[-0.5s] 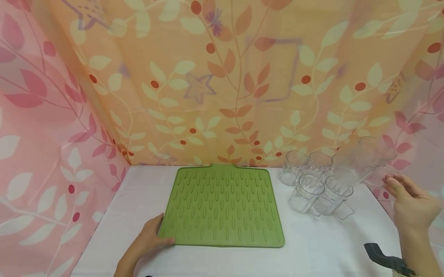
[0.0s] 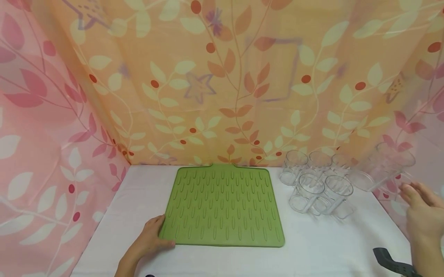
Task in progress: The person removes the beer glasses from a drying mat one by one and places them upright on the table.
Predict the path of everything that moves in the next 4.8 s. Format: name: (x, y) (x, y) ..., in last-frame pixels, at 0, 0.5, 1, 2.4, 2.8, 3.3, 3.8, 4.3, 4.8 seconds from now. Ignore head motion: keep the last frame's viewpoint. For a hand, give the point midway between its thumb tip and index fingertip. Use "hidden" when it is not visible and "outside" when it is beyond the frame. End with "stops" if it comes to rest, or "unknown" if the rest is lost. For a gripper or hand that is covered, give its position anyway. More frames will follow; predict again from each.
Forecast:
clear glass beer mug with handle: (382, 167) (387, 180) hidden (359, 201) stops
right hand: (411, 181) (415, 196) unknown

